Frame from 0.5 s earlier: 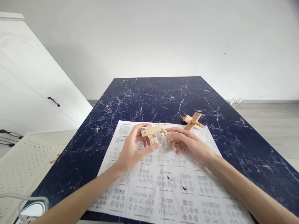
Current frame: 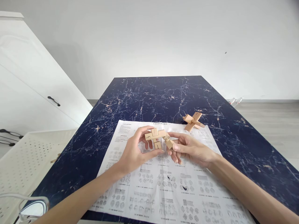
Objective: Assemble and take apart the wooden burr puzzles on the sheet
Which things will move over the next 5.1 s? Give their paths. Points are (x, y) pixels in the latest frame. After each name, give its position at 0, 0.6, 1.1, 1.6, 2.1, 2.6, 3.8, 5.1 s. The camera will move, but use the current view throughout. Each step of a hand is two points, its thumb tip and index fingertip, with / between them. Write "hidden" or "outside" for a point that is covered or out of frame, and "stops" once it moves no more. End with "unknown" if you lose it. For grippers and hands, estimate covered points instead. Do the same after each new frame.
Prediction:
light wooden burr puzzle: (156, 137) (161, 146) (164, 150) (160, 148) (160, 150) (176, 125) stops
light wooden puzzle bar: (168, 142) (169, 152) (166, 156) hidden hidden hidden hidden hidden
left hand: (165, 152)/(155, 130) (168, 165)/(162, 137) (171, 171)/(167, 142) (170, 168)/(163, 139) (169, 166)/(164, 137) (161, 145)/(156, 131) (161, 157)/(164, 157) (161, 156)/(163, 157)
right hand: (171, 147)/(159, 136) (168, 151)/(162, 155) (164, 156)/(163, 163) (164, 146)/(164, 147) (166, 140)/(176, 161) (174, 127)/(172, 134) (166, 141)/(172, 151) (166, 141)/(171, 151)

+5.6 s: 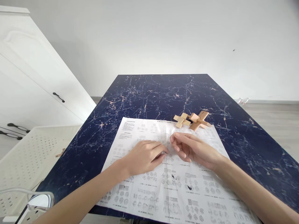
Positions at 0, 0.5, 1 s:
right hand: (174, 133)/(173, 145) (189, 118)/(197, 143) (206, 114)/(210, 134)

